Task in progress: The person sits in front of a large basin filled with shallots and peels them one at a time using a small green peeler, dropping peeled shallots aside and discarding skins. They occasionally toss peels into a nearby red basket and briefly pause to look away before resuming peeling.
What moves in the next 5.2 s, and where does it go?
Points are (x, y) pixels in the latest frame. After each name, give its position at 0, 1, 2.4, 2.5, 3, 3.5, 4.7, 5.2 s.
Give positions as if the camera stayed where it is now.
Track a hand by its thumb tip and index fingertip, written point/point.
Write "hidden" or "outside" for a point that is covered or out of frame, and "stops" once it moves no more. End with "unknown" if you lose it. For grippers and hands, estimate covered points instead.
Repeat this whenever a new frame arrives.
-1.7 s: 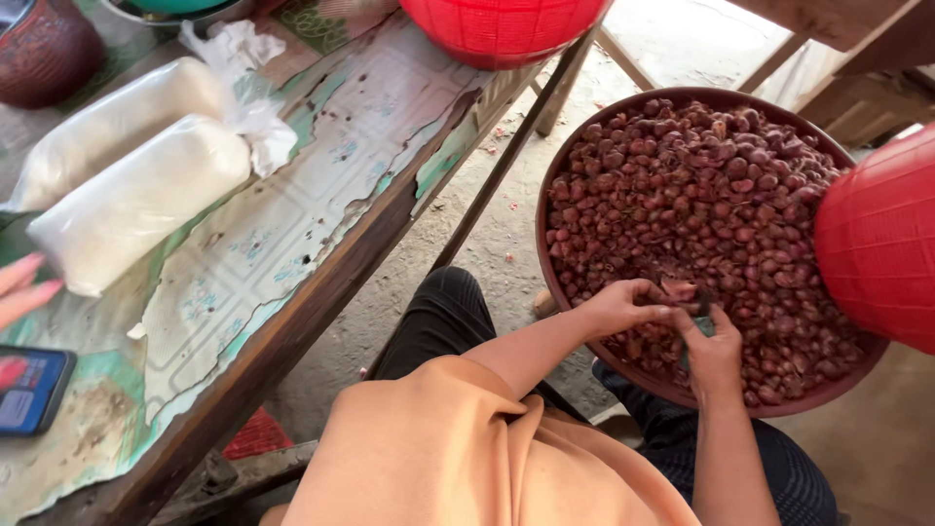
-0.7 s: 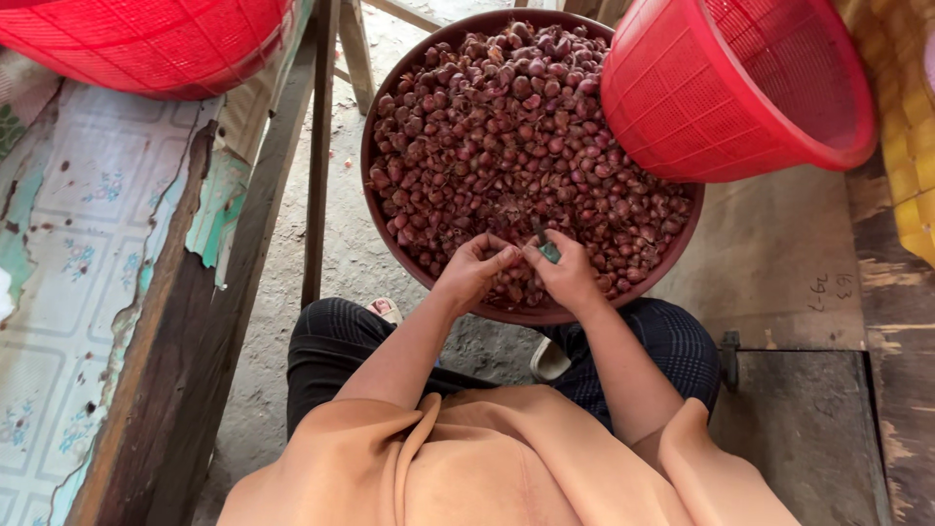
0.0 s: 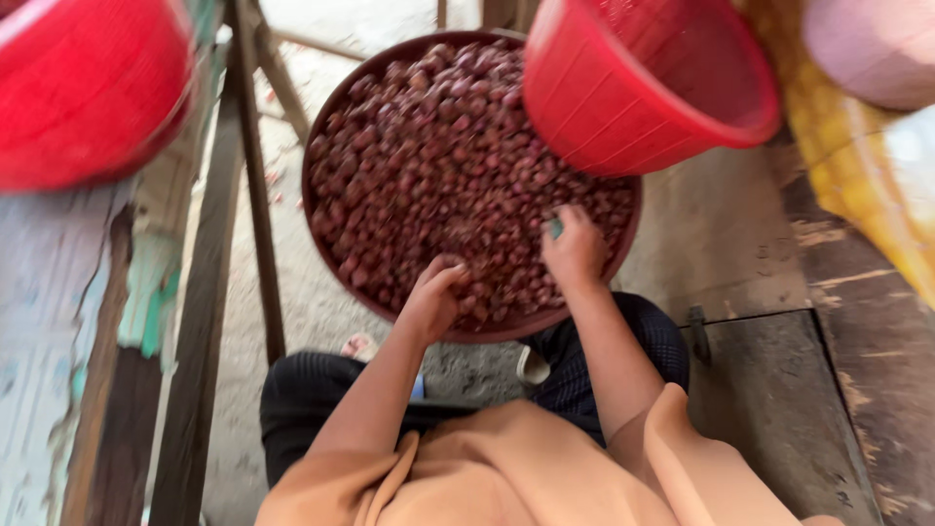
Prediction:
small green-handled knife: (554, 228) (495, 247) (503, 263) (509, 277) (560, 235) (560, 232) (505, 260) (514, 250)
shallot: hidden (462, 242) (486, 264) (488, 258) hidden hidden hidden hidden
left hand: (459, 266)/(462, 265) (455, 244)/(457, 247) (487, 264)/(483, 261) (481, 259)/(480, 254) (470, 269)/(474, 267) (490, 258)/(489, 247) (466, 251)/(467, 254) (472, 256)/(468, 252)
right hand: (542, 218)/(553, 208) (470, 248)/(481, 238) (489, 257)/(486, 256) (498, 251)/(491, 241) (536, 237)/(549, 214) (534, 229)/(545, 220) (479, 267)/(476, 245) (487, 252)/(490, 248)

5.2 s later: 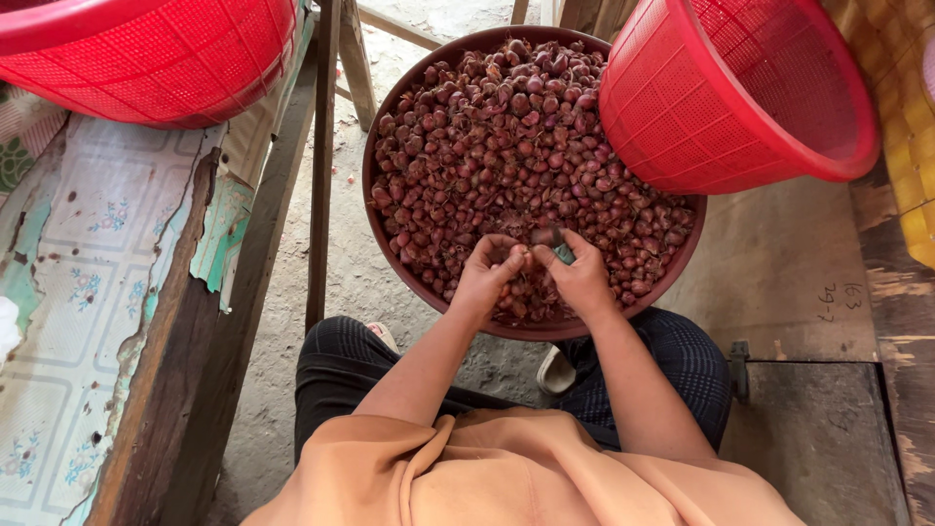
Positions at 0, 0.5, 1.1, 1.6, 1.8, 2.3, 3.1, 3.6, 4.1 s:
small green-handled knife: (562, 253) (554, 258) (562, 250) (564, 267) (546, 251) (548, 253) (557, 257) (520, 225) (562, 187)
shallot: hidden hidden hidden (530, 240) (519, 237) (523, 247) (520, 251) (494, 197) hidden
left hand: (519, 251)/(515, 248) (515, 254)/(517, 265) (528, 245)/(536, 243) (517, 243)/(517, 235) (518, 239)/(511, 232) (530, 250)/(517, 244) (514, 235)/(511, 248) (488, 192)/(491, 206) unknown
right hand: (534, 250)/(538, 247) (530, 253)/(534, 247) (540, 243)/(544, 242) (555, 240)/(550, 211) (540, 254)/(533, 224) (539, 250)/(535, 239) (529, 259)/(534, 247) (494, 212)/(500, 184) (534, 179)/(535, 184)

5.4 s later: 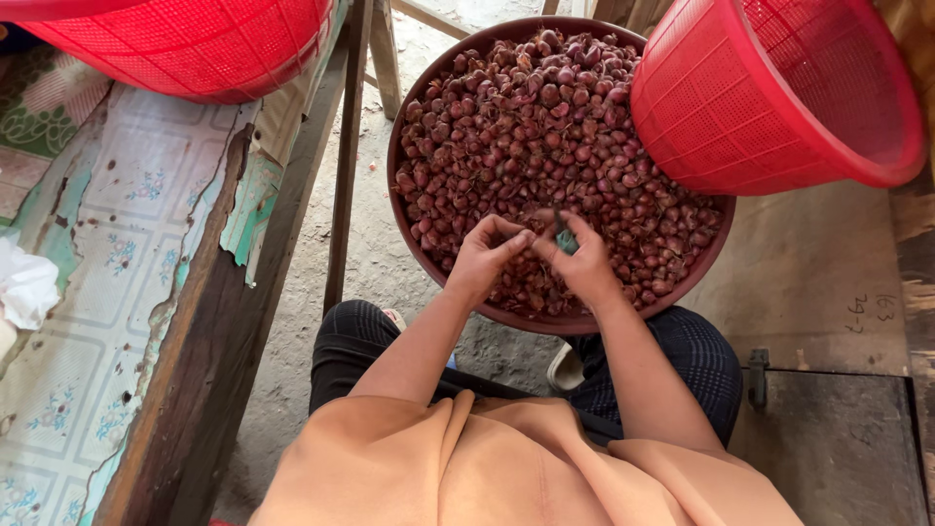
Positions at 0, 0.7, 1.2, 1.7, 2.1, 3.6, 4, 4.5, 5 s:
small green-handled knife: (565, 240) (562, 247) (559, 248) (560, 246) (561, 263) (560, 241) (562, 244) (573, 243) (587, 212)
right hand: (539, 236)/(540, 222) (549, 245)/(541, 217) (547, 244)/(534, 222) (547, 240)/(537, 218) (549, 238)/(537, 219) (552, 240)/(539, 225) (550, 237)/(539, 222) (558, 237)/(563, 218) (578, 210)/(593, 192)

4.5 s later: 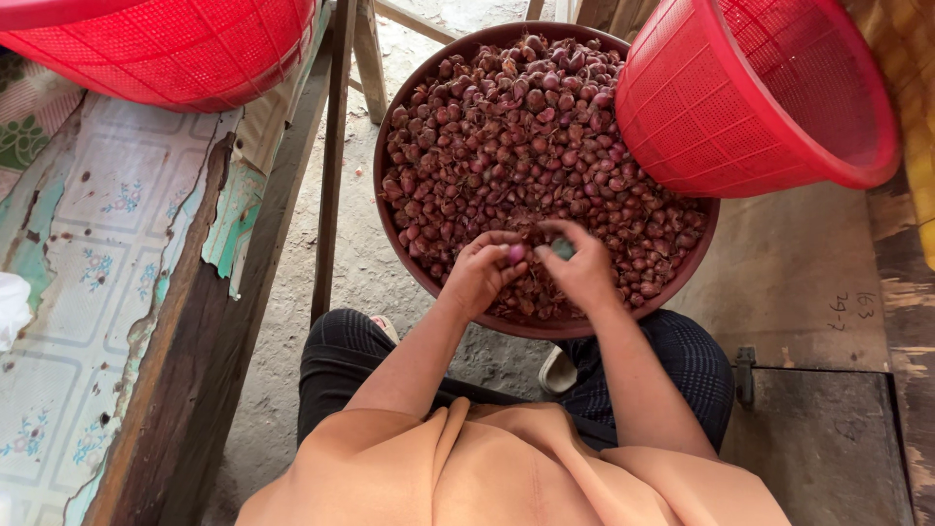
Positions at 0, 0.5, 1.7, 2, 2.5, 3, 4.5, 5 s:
small green-handled knife: (561, 248) (574, 217) (568, 239) (567, 239) (573, 246) (574, 239) (551, 243) (571, 249)
shallot: hidden hidden (546, 225) (545, 225) (539, 241) (541, 245) (527, 233) (532, 244)
left hand: (511, 240)/(515, 234) (512, 235)/(515, 234) (538, 218)/(544, 217) (534, 214)/(540, 211) (530, 224)/(535, 227) (535, 232)/(536, 222) (532, 237)/(517, 226) (526, 229)/(527, 228)
right hand: (546, 242)/(550, 224) (565, 215)/(580, 196) (543, 232)/(550, 219) (541, 238)/(547, 225) (545, 235)/(554, 237) (550, 231)/(555, 234) (540, 238)/(538, 235) (541, 252)/(567, 198)

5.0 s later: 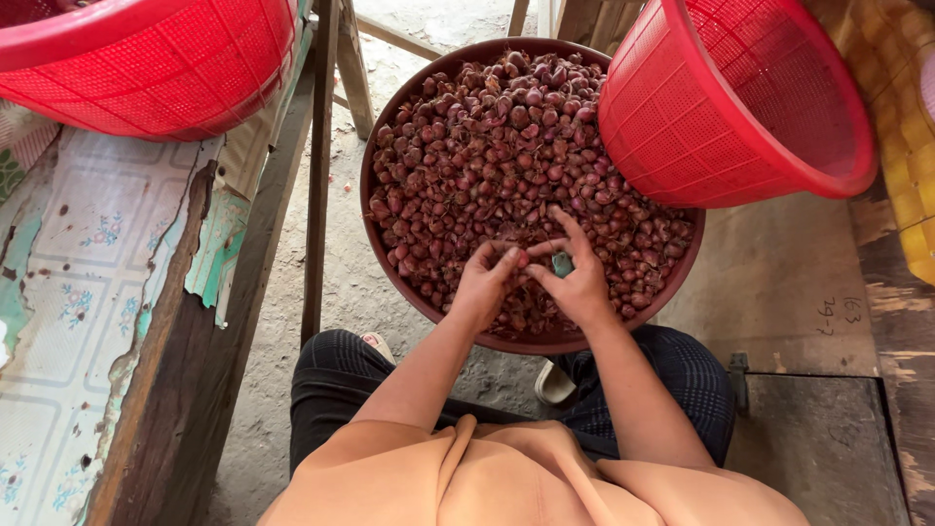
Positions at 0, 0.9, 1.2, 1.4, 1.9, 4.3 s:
small green-handled knife: (561, 263) (586, 209) (569, 244) (566, 247) (539, 251) (594, 254)
shallot: hidden hidden (535, 235) (529, 243) (515, 237) hidden
left hand: (515, 245)/(516, 243) (505, 249)/(497, 260) (526, 235)/(526, 232) (520, 240)/(519, 241) (509, 234)/(506, 238) (488, 176)/(452, 103)
right hand: (531, 267)/(555, 212) (571, 203)/(589, 181) (542, 241)/(553, 210) (536, 243)/(543, 214) (529, 251)/(526, 230) (577, 232)/(579, 220)

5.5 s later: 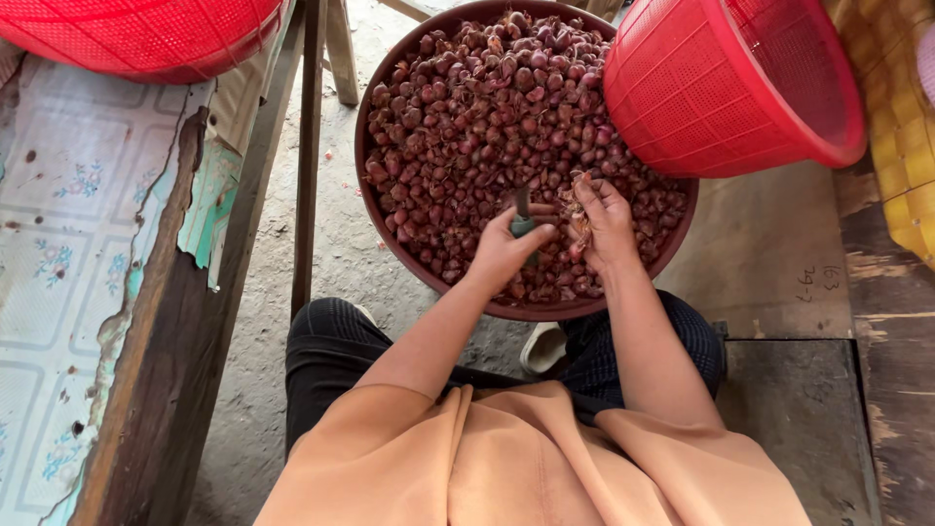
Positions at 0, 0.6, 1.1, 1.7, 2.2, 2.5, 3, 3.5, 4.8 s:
small green-handled knife: (523, 224) (495, 215) (504, 214) (562, 243) (550, 235) (556, 231) (486, 217) hidden hidden
handful of shallot skins: (579, 222) (738, 103) hidden hidden hidden hidden hidden hidden hidden
shallot: hidden hidden hidden (527, 214) (523, 213) (534, 210) (459, 182) outside outside
left hand: (549, 227)/(546, 214) (528, 223)/(518, 221) (479, 187)/(520, 193) (522, 213)/(519, 199) (521, 213)/(515, 204) (524, 211)/(519, 205) (453, 193)/(447, 184) outside outside
right hand: (578, 179)/(580, 183) (794, 23)/(792, 48) (519, 223)/(532, 201) (550, 229)/(546, 213) (537, 232)/(537, 204) (541, 218)/(542, 211) (478, 193)/(457, 171) outside outside

